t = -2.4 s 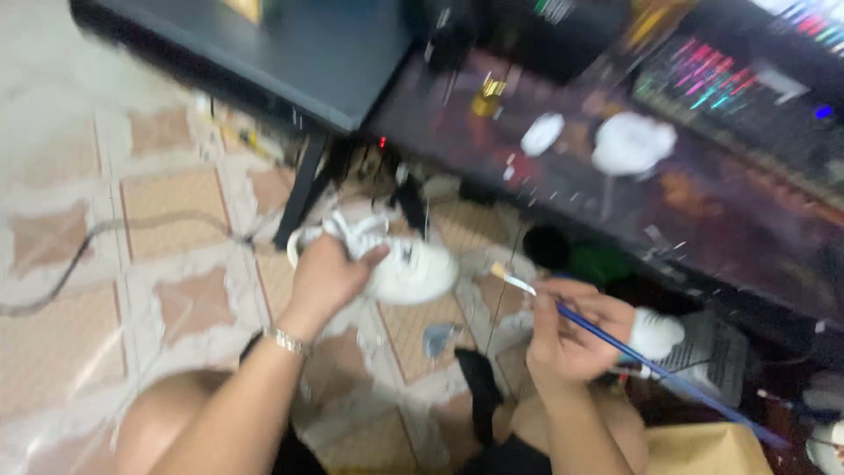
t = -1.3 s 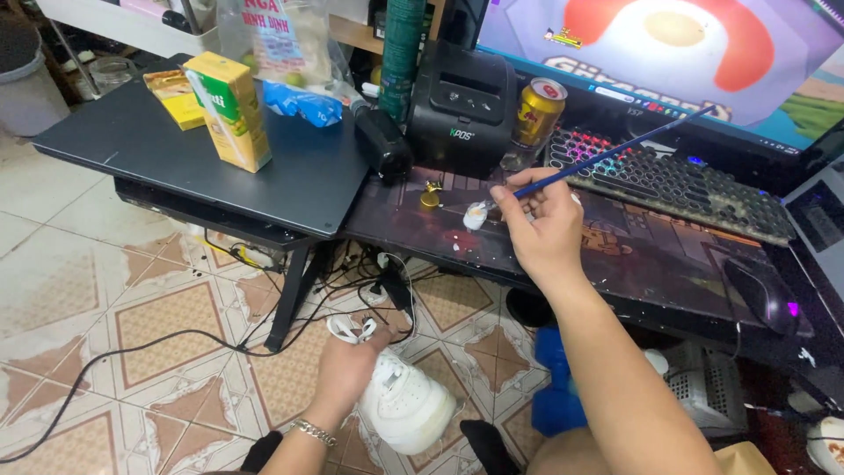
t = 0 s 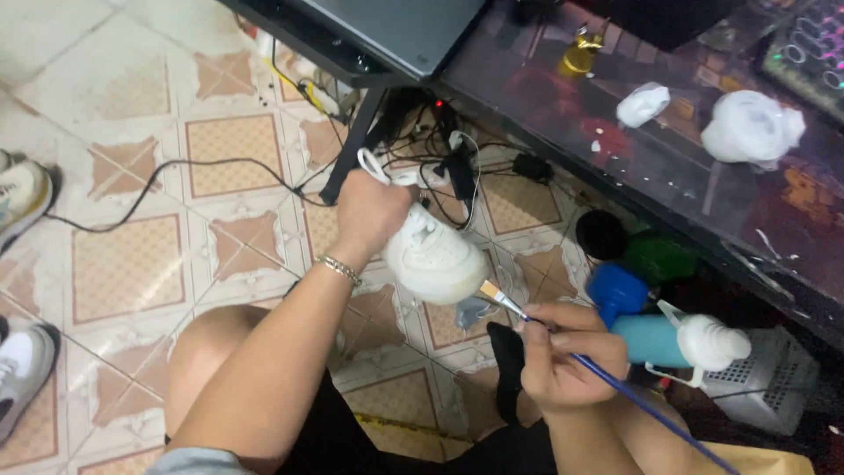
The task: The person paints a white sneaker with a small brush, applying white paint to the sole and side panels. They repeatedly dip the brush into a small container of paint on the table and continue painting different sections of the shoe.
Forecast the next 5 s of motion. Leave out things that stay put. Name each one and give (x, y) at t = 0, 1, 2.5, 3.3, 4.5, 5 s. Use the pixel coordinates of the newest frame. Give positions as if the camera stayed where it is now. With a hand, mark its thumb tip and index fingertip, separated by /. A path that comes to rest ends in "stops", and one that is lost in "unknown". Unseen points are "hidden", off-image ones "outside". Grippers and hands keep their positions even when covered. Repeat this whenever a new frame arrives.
blue-handled paintbrush: (609, 380) (544, 385) (547, 394) (541, 398) (596, 389) (612, 387)
right hand: (534, 325)/(560, 339) (483, 334)/(507, 345) (481, 337)/(504, 350) (482, 337)/(499, 349) (518, 334)/(541, 348) (528, 333)/(550, 346)

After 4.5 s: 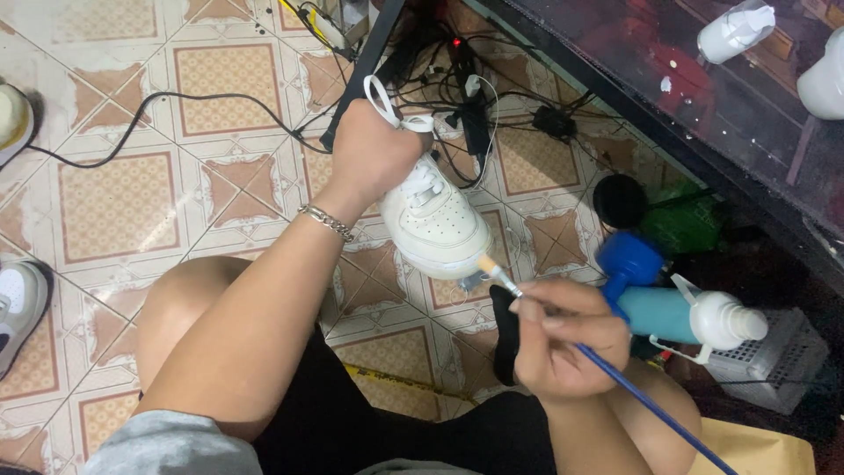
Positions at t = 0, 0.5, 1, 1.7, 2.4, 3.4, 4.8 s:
blue-handled paintbrush: (613, 373) (634, 373) (648, 371) (634, 362) (647, 358) (648, 345) (642, 350)
left hand: (414, 142)/(394, 143) (429, 142)/(406, 140) (435, 144)/(398, 149) (434, 146)/(397, 149) (439, 146)/(401, 153) (442, 144)/(420, 156) (445, 149)/(420, 160)
right hand: (529, 306)/(555, 324) (541, 306)/(566, 322) (546, 302)/(576, 330) (536, 305)/(566, 325) (540, 310)/(573, 326) (538, 296)/(562, 315) (531, 311)/(561, 331)

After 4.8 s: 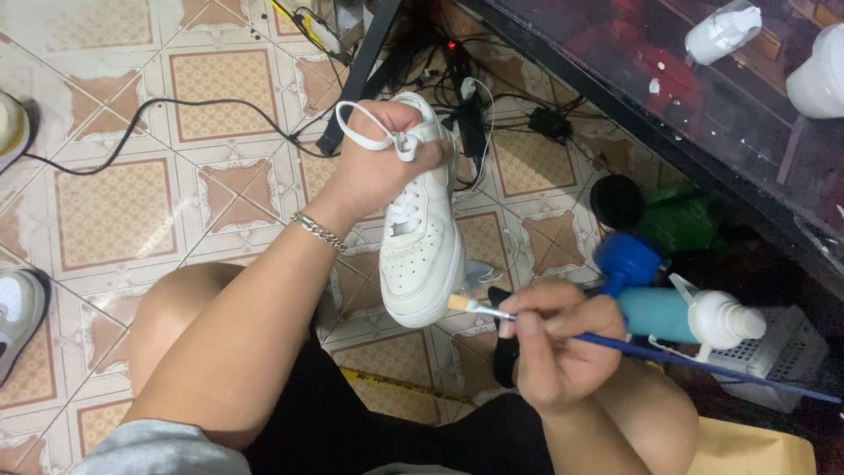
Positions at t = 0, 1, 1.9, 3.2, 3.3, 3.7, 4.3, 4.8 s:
white sneaker: (418, 222) (418, 222) (422, 210) (421, 208) (422, 207) (427, 205) (431, 193) (442, 168)
blue-handled paintbrush: (637, 350) (634, 335) (548, 379) (564, 367) (558, 374) (548, 367) outside outside
left hand: (439, 150)/(414, 162) (436, 153)/(403, 162) (393, 149)/(386, 159) (409, 140)/(384, 156) (413, 140)/(384, 165) (417, 138)/(385, 162) (405, 206)/(415, 197) (423, 184)/(430, 178)
right hand: (526, 313)/(556, 332) (529, 306)/(557, 319) (482, 321)/(509, 337) (512, 288)/(526, 308) (498, 304)/(509, 315) (500, 294)/(515, 311) outside outside

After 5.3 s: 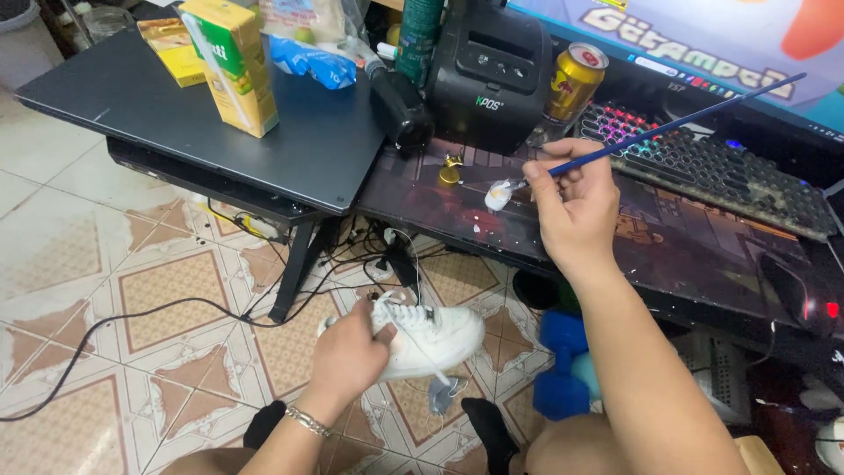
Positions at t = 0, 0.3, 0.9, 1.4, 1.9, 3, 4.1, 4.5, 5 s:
white sneaker: (409, 339) (404, 341) (391, 333) (396, 332) (392, 333) stops
blue-handled paintbrush: (646, 135) (624, 157) (585, 367) (534, 392) (517, 401) (521, 405) (542, 383) (536, 397) (525, 418)
left hand: (390, 330)/(375, 315) (382, 295)/(366, 339) (377, 291)/(360, 331) (378, 298)/(360, 319) (375, 299)/(356, 323) (375, 303)/(354, 326) stops
right hand: (531, 165)/(549, 151) (560, 153)/(588, 146) (517, 337)/(536, 345) (446, 351)/(465, 369) (433, 354)/(450, 373) (436, 359)/(449, 376) (453, 337)/(456, 353) (440, 351)/(447, 370) (439, 363)/(449, 378)

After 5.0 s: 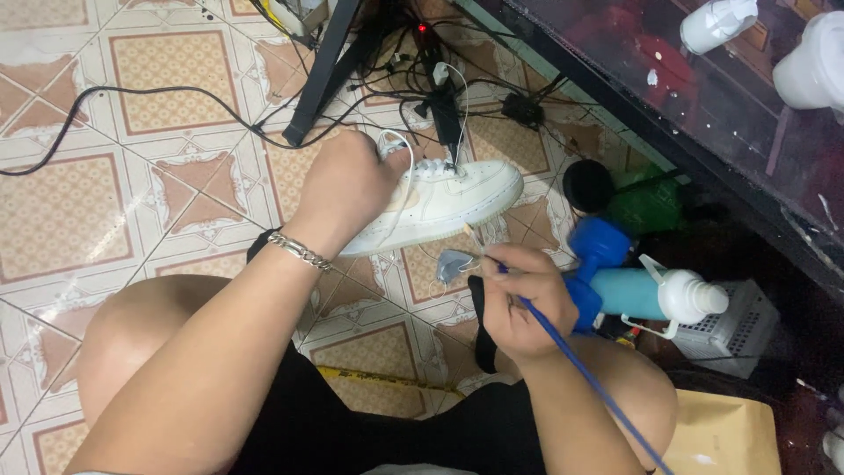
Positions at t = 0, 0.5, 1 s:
white sneaker: (421, 205) (411, 179) (370, 223)
blue-handled paintbrush: (572, 356) (678, 314) (645, 287)
left hand: (412, 157)/(377, 176) (392, 150)/(367, 165) (363, 235)/(349, 237)
right hand: (482, 259)/(490, 282) (598, 223)/(605, 243) (566, 216)/(578, 230)

